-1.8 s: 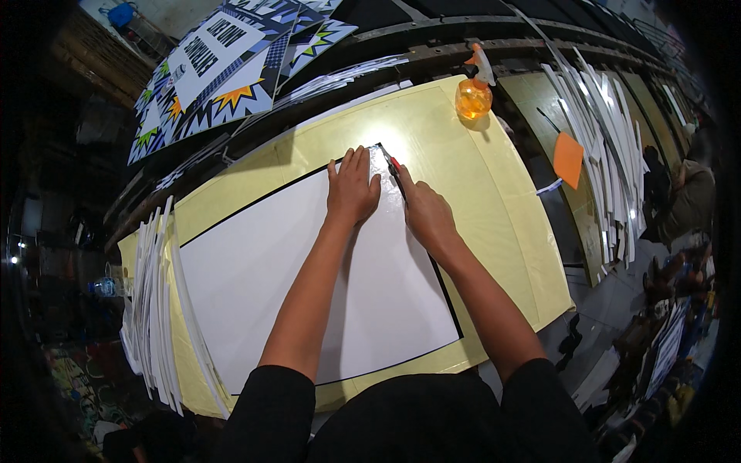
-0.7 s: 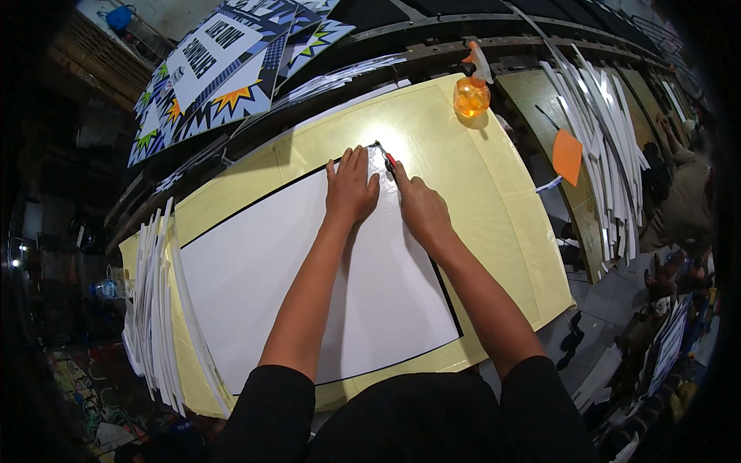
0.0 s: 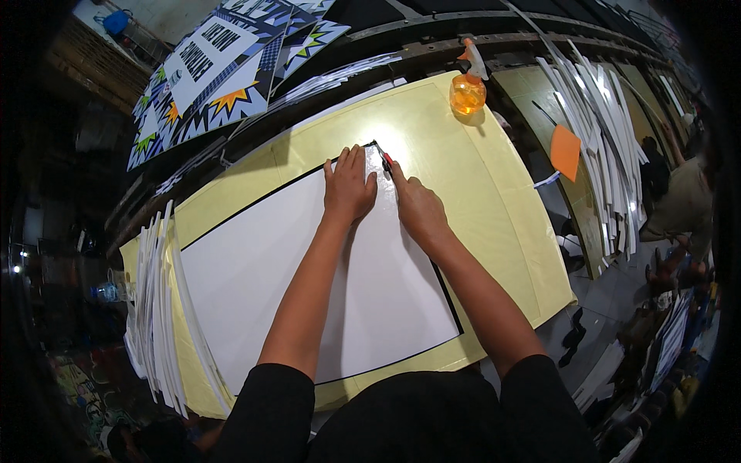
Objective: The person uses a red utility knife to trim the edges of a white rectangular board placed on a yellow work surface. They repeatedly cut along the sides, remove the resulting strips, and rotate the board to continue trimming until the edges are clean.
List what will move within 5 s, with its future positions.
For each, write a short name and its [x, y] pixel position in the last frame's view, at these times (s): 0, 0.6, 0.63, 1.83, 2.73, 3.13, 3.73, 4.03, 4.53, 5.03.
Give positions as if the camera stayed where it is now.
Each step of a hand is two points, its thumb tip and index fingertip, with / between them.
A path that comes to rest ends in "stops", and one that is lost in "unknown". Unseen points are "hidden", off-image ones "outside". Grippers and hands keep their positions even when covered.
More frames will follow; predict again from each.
red utility knife: [387, 161] [389, 162] [388, 163] [389, 162] [442, 271] [477, 367] [599, 200] [583, 174] [595, 197] [595, 197]
right hand: [407, 194]/[400, 164] [406, 194]/[401, 162] [407, 195]/[401, 163] [411, 194]/[401, 164] [459, 311]/[452, 276] [487, 398]/[486, 371] [592, 226]/[607, 206] [583, 200]/[588, 178] [497, 305]/[495, 293] [470, 326]/[462, 320]

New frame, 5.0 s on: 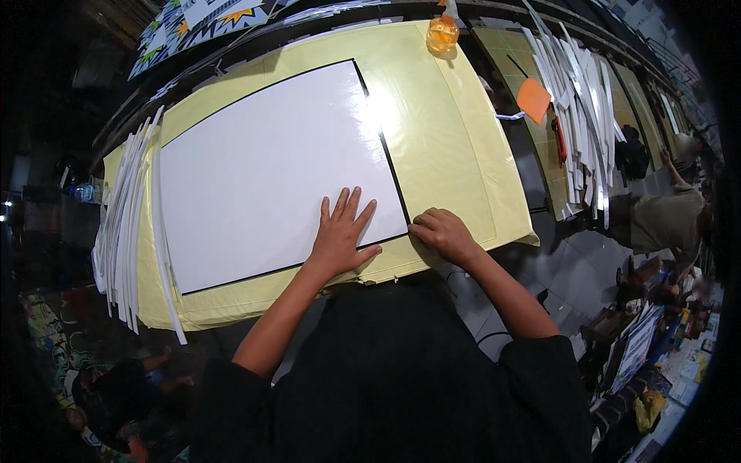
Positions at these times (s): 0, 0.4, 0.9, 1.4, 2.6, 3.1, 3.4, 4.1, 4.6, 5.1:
red utility knife: [559, 139] [559, 139] [559, 139] [559, 139] [557, 131] [491, 171] [417, 204] [414, 224] [425, 245] [415, 244]
left hand: [378, 248]/[372, 202] [379, 245]/[378, 202] [377, 243]/[378, 203] [388, 230]/[375, 196] [383, 231]/[372, 198] [375, 226]/[374, 198] stops
right hand: [423, 236]/[415, 228] [417, 229]/[415, 221] [414, 229]/[413, 221] [419, 234]/[422, 226] [549, 143]/[560, 143] [498, 206]/[500, 166] [427, 242]/[427, 204] [423, 266]/[424, 227] [430, 291]/[434, 250] [419, 287]/[422, 247]

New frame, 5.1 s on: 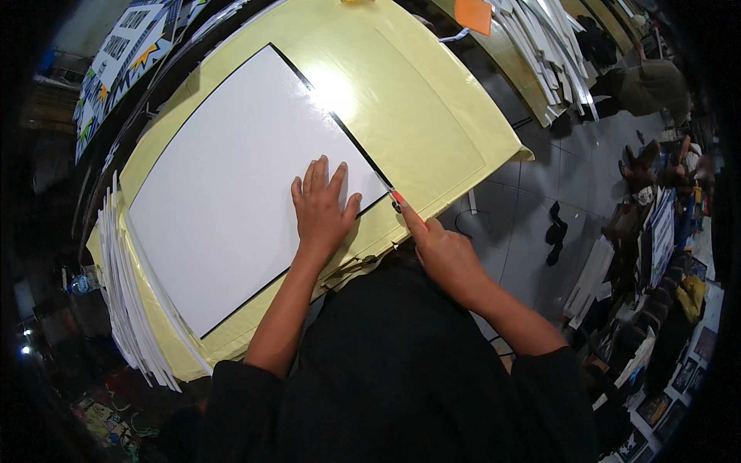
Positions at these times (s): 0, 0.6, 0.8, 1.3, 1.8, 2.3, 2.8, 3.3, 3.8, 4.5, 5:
red utility knife: [398, 201] [420, 185] [384, 111] [283, 46] [274, 45] [276, 49] [279, 49] [320, 95] [411, 209] [497, 32] [512, 41]
left hand: [354, 197]/[341, 166] [351, 204]/[337, 173] [335, 177]/[318, 147] [279, 83]/[266, 65] unknown
right hand: [423, 245]/[409, 202] [437, 242]/[429, 197] [406, 166]/[395, 124] [309, 77]/[296, 52] [298, 80]/[291, 57] [302, 82]/[294, 57] [305, 82]/[296, 58] [355, 145]/[338, 108] [435, 257]/[419, 219] [508, 59]/[506, 37] [459, 115]/[457, 92]

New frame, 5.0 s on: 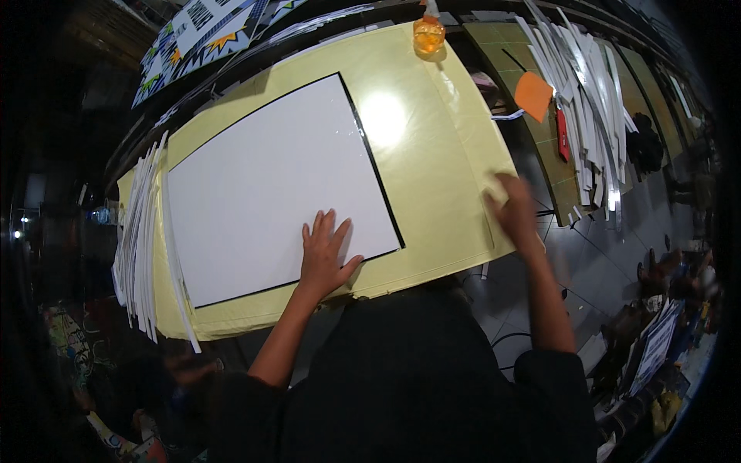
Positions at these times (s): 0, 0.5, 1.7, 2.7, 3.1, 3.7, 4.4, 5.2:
red utility knife: [562, 133] [562, 133] [562, 133] [562, 133] [562, 133] [562, 133] [560, 125] [354, 89]
thin black-edged board strip: [384, 193] [384, 193] outside [540, 199] [537, 230] [574, 211] hidden hidden
left hand: [357, 256]/[345, 221] [367, 254]/[358, 220] [374, 194]/[358, 161] [336, 146]/[324, 123] unknown
right hand: [488, 195]/[492, 173] [419, 245]/[409, 238] outside [579, 190]/[584, 182] [574, 229]/[580, 217] [569, 230]/[569, 222] [557, 140]/[567, 129] [366, 116]/[364, 93]

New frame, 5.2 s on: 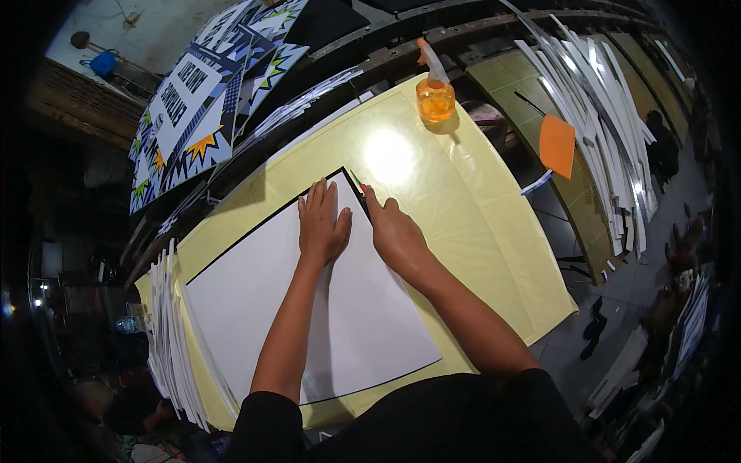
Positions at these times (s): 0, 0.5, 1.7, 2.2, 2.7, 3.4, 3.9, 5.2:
red utility knife: [365, 191] [355, 191] [383, 228] [354, 186] [354, 187] [358, 190] stops
right hand: [385, 220]/[377, 189] [374, 223]/[367, 191] [404, 266]/[396, 227] [369, 219]/[366, 186] [361, 218]/[365, 189] [369, 217]/[369, 188] [372, 218]/[369, 191] [376, 223]/[369, 191]

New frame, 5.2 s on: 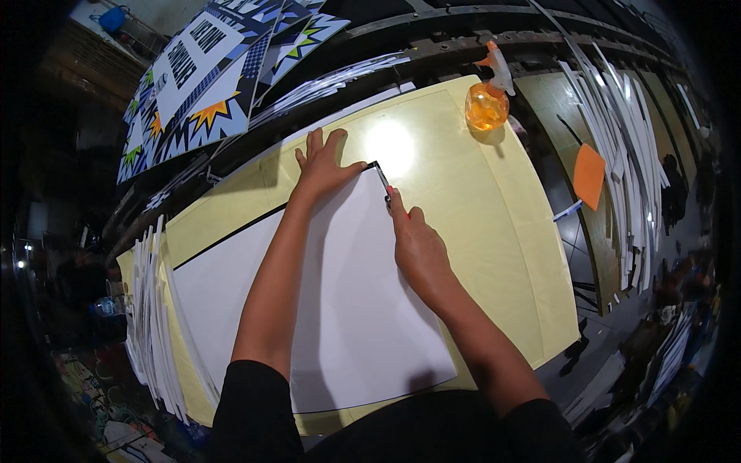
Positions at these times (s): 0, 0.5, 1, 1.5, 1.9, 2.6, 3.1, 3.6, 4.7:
red utility knife: [389, 193] [390, 184] [392, 192] [391, 196] [428, 280] [394, 193] [396, 206] [440, 284] [415, 247]
right hand: [405, 230]/[401, 194] [407, 219]/[402, 183] [411, 226]/[402, 191] [406, 233]/[402, 197] [443, 320]/[437, 279] [414, 229]/[407, 194] [414, 241]/[408, 206] [462, 325]/[452, 283] [431, 282]/[427, 244]

